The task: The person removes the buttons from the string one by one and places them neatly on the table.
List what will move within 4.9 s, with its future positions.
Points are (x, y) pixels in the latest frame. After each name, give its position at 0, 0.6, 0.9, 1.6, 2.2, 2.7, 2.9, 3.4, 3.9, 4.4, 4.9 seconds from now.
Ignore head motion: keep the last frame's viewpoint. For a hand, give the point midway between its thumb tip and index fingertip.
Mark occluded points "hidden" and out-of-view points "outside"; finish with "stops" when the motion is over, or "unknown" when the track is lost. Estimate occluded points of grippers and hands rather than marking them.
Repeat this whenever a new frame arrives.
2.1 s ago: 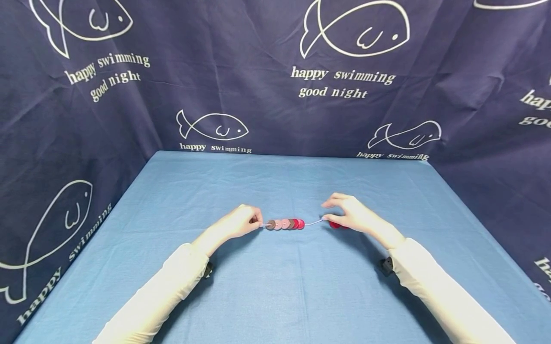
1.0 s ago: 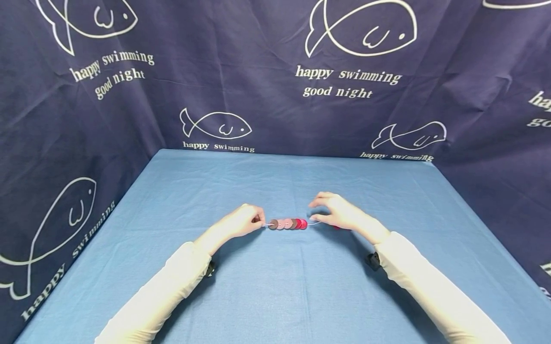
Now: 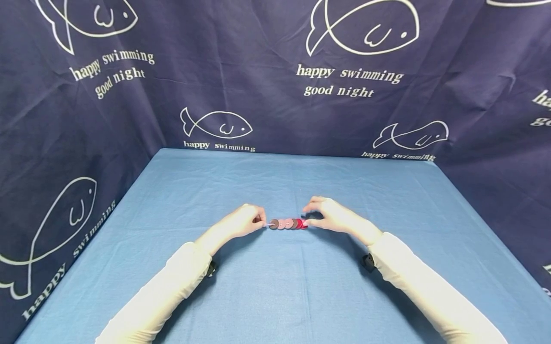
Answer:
red button: (304, 224) (304, 224) (304, 223) (305, 222) (305, 221) (307, 221) (308, 221) (311, 221) (315, 220) (318, 220) (322, 219)
right hand: (309, 219) (307, 223) (307, 226) (307, 229) (308, 226) (312, 225) (313, 225) (316, 224) (319, 224) (322, 223) (325, 222)

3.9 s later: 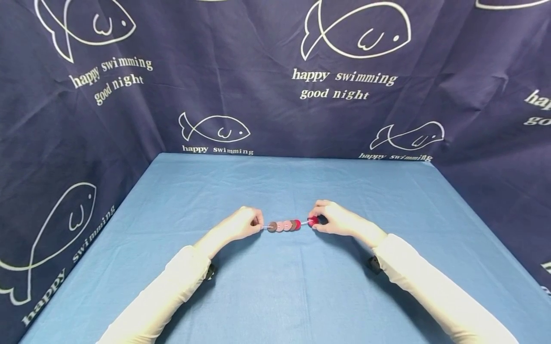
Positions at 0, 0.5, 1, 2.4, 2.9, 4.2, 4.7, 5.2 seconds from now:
red button: (313, 222) (315, 221) (319, 220) (330, 220) (332, 219) (339, 220) (342, 219) (345, 220)
right hand: (317, 225) (320, 224) (323, 224) (334, 222) (336, 222) (343, 221) (347, 221) (350, 222)

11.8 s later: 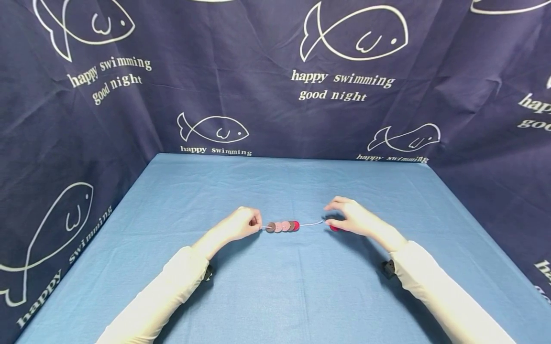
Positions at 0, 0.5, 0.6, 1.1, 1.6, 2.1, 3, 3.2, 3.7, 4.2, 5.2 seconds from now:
right hand: (331, 217) (322, 217) (320, 217) (311, 218) (304, 220) (300, 223) (298, 229) (298, 230) (299, 230) (299, 227) (308, 224)

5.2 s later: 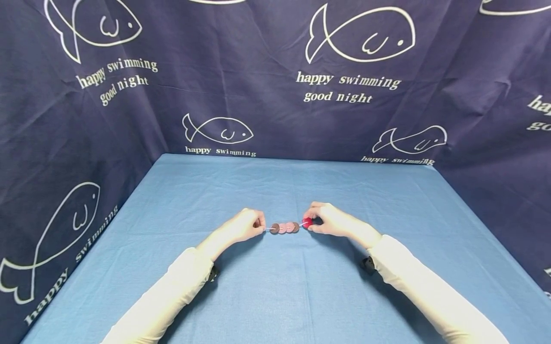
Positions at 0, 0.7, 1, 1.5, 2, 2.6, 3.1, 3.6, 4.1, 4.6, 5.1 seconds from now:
red button: (307, 223) (311, 224) (314, 224) (318, 225) (322, 224) (325, 223) (327, 224) (331, 224) (332, 224) stops
right hand: (312, 226) (317, 227) (319, 226) (323, 227) (326, 226) (330, 226) (332, 226) (336, 227) unknown

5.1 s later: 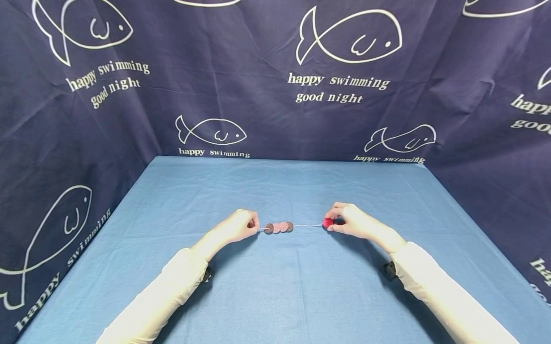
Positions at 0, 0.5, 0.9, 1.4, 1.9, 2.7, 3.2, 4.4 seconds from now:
red button: (328, 223) (330, 222) (332, 222) (336, 222) (340, 221) (346, 221) (351, 222) (359, 225)
right hand: (332, 226) (335, 225) (338, 224) (341, 223) (346, 222) (352, 223) (357, 223) (364, 226)

